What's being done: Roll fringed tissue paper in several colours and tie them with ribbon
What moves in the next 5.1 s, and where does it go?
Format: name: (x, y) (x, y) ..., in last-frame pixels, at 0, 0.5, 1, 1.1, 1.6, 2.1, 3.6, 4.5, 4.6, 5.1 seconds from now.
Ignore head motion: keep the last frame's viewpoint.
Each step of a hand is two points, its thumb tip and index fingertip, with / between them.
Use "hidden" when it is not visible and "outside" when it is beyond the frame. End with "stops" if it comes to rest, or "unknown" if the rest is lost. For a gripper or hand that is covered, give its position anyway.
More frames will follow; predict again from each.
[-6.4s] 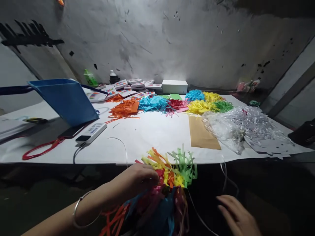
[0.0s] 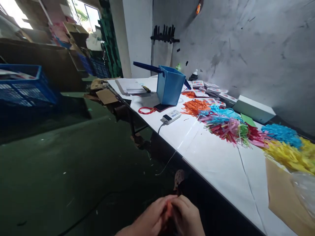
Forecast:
orange tissue tassel: (168, 211) (165, 186) (221, 188) (238, 194) (237, 182) (247, 190) (241, 191) (237, 189) (237, 189) (240, 190)
thin white ribbon: (175, 152) (175, 152) (255, 177) (255, 170) (259, 178) (260, 170) (255, 172) (253, 175) (253, 175) (256, 171)
left hand: (171, 215)/(177, 206) (168, 177)/(169, 177) (239, 180)/(233, 188) (258, 186)/(249, 194) (249, 171)/(245, 175) (258, 186)/(248, 188) (255, 190)/(243, 189) (248, 180)/(238, 178) (248, 181)/(239, 180) (253, 186)/(243, 186)
right hand: (176, 206)/(169, 207) (161, 170)/(164, 171) (252, 190)/(249, 175) (245, 188)/(241, 169) (279, 187)/(269, 185) (265, 185)/(246, 184) (251, 186)/(246, 190) (267, 192)/(249, 186) (269, 194)/(251, 188) (257, 187)/(248, 180)

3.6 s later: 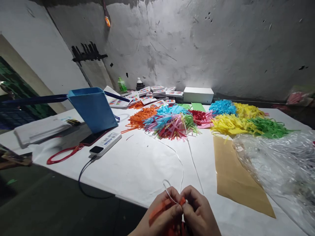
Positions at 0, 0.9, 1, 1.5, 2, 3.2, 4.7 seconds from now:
orange tissue tassel: (170, 215) (165, 214) (165, 215) (165, 216) (165, 215) (168, 235) outside
left hand: (182, 205)/(180, 204) (174, 194)/(173, 193) (175, 196)/(174, 194) (177, 202)/(176, 202) (175, 209)/(176, 210) (177, 225)/(184, 230) (173, 235)/outside
right hand: (178, 201)/(179, 206) (194, 198)/(188, 192) (190, 203)/(184, 198) (184, 197)/(181, 189) (179, 202)/(176, 208) (180, 224)/(181, 230) (178, 235)/outside

